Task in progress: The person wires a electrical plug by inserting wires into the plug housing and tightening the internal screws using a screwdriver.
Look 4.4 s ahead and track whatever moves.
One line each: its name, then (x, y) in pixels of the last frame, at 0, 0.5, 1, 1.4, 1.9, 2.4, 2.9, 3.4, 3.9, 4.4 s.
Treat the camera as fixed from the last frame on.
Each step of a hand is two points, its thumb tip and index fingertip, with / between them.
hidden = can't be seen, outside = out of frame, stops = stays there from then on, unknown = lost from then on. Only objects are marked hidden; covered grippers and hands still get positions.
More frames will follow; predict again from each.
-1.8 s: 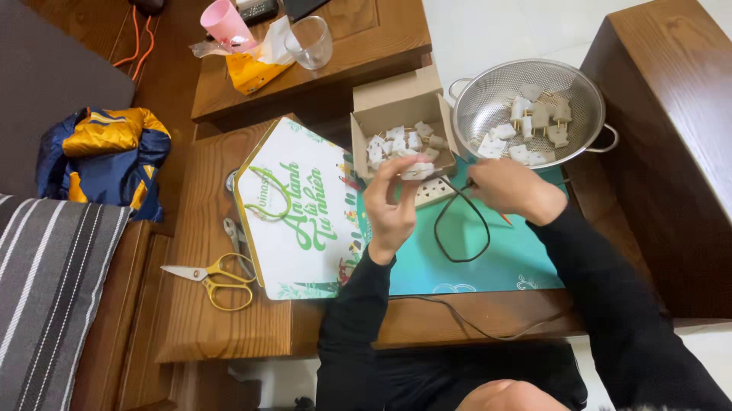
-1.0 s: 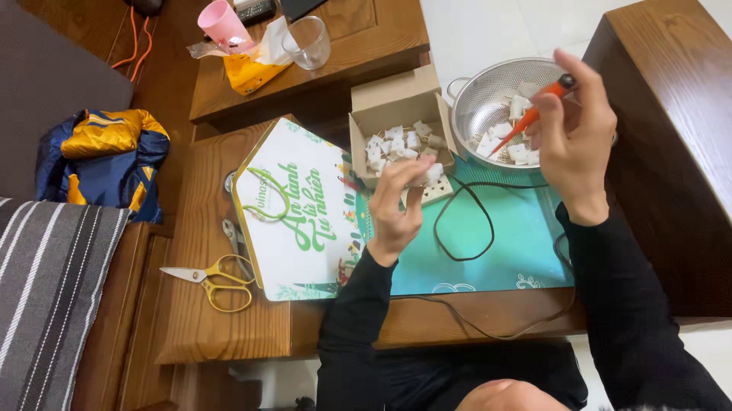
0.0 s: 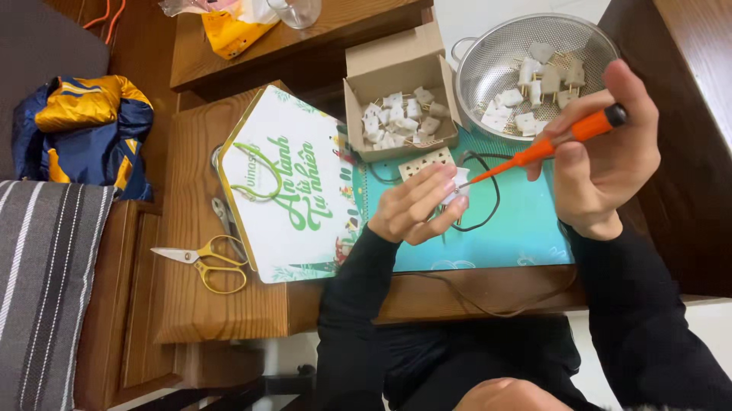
white electrical plug: (456, 183) (459, 182) (457, 179) (457, 179) (465, 180) (473, 175) (475, 180) (472, 175) stops
orange screwdriver: (540, 150) (536, 150) (536, 166) (536, 174) (537, 163) (526, 143) (527, 136) (530, 133) (531, 127) (527, 118)
black power cord: (475, 227) (475, 227) (474, 226) (474, 226) (477, 228) (482, 233) (483, 235) stops
left hand: (466, 193)/(464, 198) (468, 191)/(465, 198) (465, 195)/(463, 195) (465, 191)/(462, 194) (478, 193)/(473, 196) (482, 188)/(479, 188) (485, 188)/(481, 190) (480, 181)/(476, 182) (478, 183)/(481, 183) (477, 184)/(485, 178)
right hand: (569, 138)/(618, 68) (562, 138)/(600, 74) (562, 163)/(597, 110) (561, 173)/(590, 135) (550, 157)/(588, 110) (539, 137)/(571, 80) (523, 128)/(560, 66) (546, 117)/(548, 90) (549, 108)/(551, 65) (531, 97)/(561, 32)

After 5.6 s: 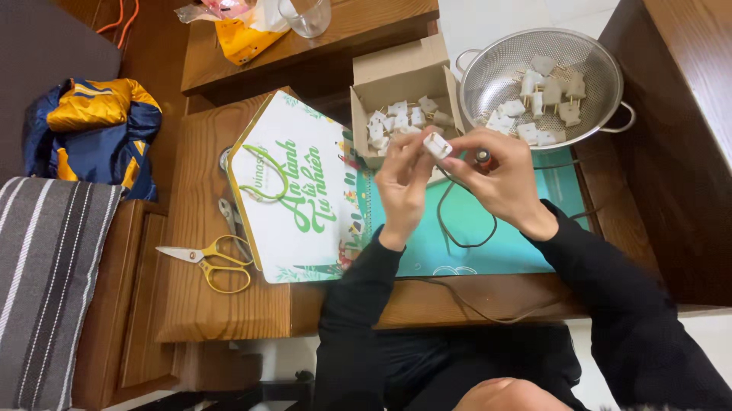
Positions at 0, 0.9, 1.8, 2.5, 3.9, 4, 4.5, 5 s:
white electrical plug: (437, 146) (419, 137) (402, 129) (411, 131) (416, 131) stops
orange screwdriver: (484, 160) (457, 176) (505, 139) (473, 135) stops
black power cord: (469, 245) (466, 254) (453, 258) (452, 262) stops
left hand: (428, 155)/(425, 130) (421, 152)/(418, 140) (396, 136)/(407, 127) (402, 135)/(410, 133) (417, 135)/(418, 132) stops
right hand: (442, 159)/(445, 148) (437, 163)/(429, 147) (514, 138)/(501, 124) (477, 134)/(482, 130) (478, 145)/(476, 132) (477, 144)/(475, 126) (476, 137)/(477, 130) (480, 138)/(479, 130)

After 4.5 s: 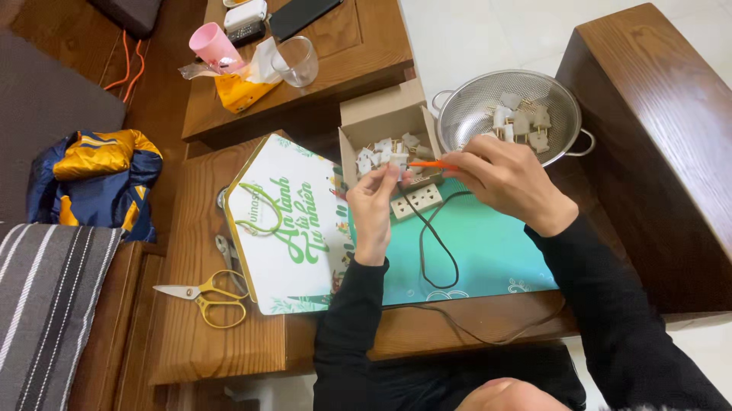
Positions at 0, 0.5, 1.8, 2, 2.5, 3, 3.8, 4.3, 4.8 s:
white electrical plug: (398, 163) (401, 164) (399, 163) (400, 163) (399, 163) (407, 167) (402, 165) (398, 163) (373, 159)
orange screwdriver: (444, 166) (445, 165) (444, 167) (447, 168) (440, 165) (452, 166) (441, 165) (442, 164) (422, 146)
left hand: (396, 168)/(398, 166) (400, 168)/(401, 166) (399, 169)/(398, 162) (400, 169)/(399, 163) (398, 169)/(398, 163) (406, 170)/(406, 163) (398, 168)/(400, 166) (389, 166)/(395, 158) (370, 167)/(370, 145)
right hand: (448, 166)/(448, 160) (453, 167)/(451, 160) (453, 170)/(448, 164) (456, 170)/(448, 162) (454, 167)/(446, 162) (459, 170)/(451, 161) (453, 168)/(446, 165) (456, 165)/(450, 160) (439, 156)/(426, 155)

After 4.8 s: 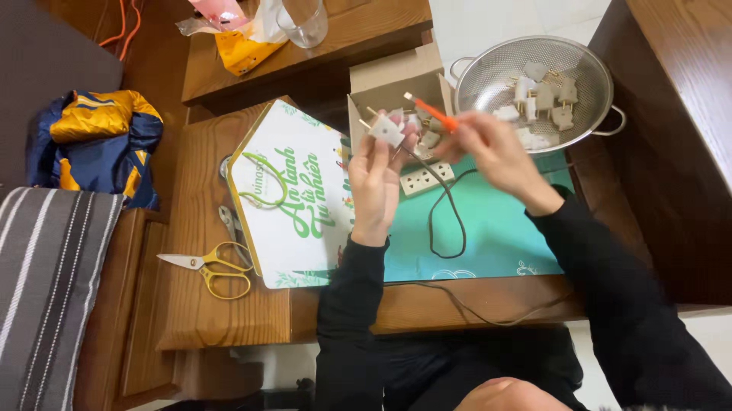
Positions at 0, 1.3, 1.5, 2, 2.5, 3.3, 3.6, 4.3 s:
white electrical plug: (387, 130) (394, 133) (398, 135) (399, 135) (410, 135) stops
orange screwdriver: (440, 118) (450, 138) (450, 139) (444, 141) (457, 141) (467, 143) (468, 142) (472, 139)
black power cord: (450, 257) (449, 272) (449, 273) (450, 275) (453, 277) stops
left hand: (383, 139)/(384, 115) (386, 140)/(392, 126) (391, 143)/(397, 126) (399, 141)/(400, 130) (409, 143)/(408, 133) (418, 147)/(413, 135) (421, 146)/(414, 134) (416, 142)/(402, 128)
right hand: (458, 130)/(443, 128) (464, 142)/(458, 131) (463, 142)/(458, 132) (459, 143)/(453, 140) (466, 139)/(465, 135) (475, 143)/(471, 137) (474, 144)/(471, 136) (470, 141)/(466, 132)

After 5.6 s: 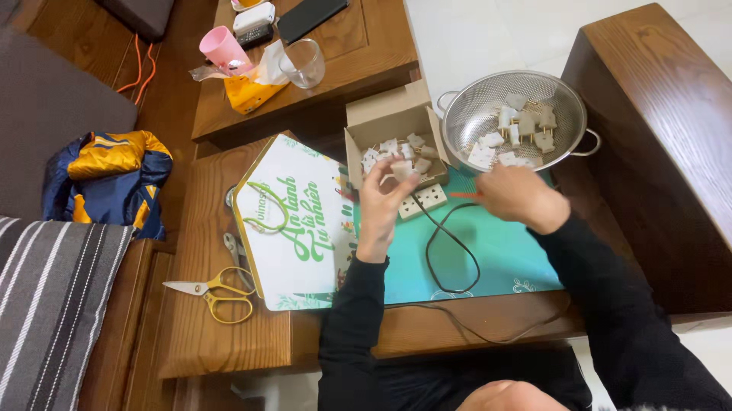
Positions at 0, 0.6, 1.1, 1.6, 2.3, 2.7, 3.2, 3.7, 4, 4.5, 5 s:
white electrical plug: (401, 170) (421, 174) (421, 172) (426, 174) (426, 177) (428, 177) (400, 159) (395, 158) (395, 159) (392, 162) (387, 163)
orange screwdriver: (471, 196) (464, 207) stops
left hand: (421, 177)/(403, 156) (434, 181)/(420, 164) (422, 177)/(416, 157) (433, 184)/(424, 160) (434, 187)/(426, 162) (433, 186)/(428, 168) (404, 174)/(397, 155) (403, 171)/(391, 158) (402, 172)/(390, 158) (390, 167)/(389, 156) (388, 169)/(380, 150)
right hand: (480, 198)/(491, 197) (474, 191)/(476, 192) (439, 156)/(431, 169) (439, 168)/(437, 171) (440, 165)/(441, 176) (439, 167)/(439, 168) (425, 192)/(421, 185) (417, 199)/(414, 197) (415, 203)/(412, 203) (463, 212)/(468, 196) (475, 203)/(477, 206)

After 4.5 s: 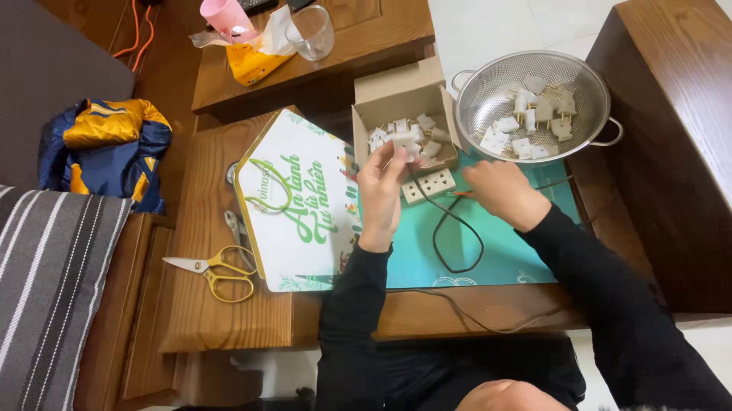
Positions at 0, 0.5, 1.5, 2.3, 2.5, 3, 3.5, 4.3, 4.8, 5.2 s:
orange screwdriver: (469, 194) (469, 193) (444, 149) (443, 149) (445, 152) (455, 152) (449, 146) (447, 152) (458, 151) (457, 152)
black power cord: (460, 271) (452, 277) (447, 280) stops
right hand: (473, 199)/(479, 183) (485, 190)/(486, 193) (456, 152)/(450, 149) (468, 151)/(453, 152) (469, 155)/(452, 157) (467, 155)/(460, 153) (467, 153)/(462, 149) (464, 159)/(454, 155) (465, 153)/(458, 152) (463, 152)/(457, 150)

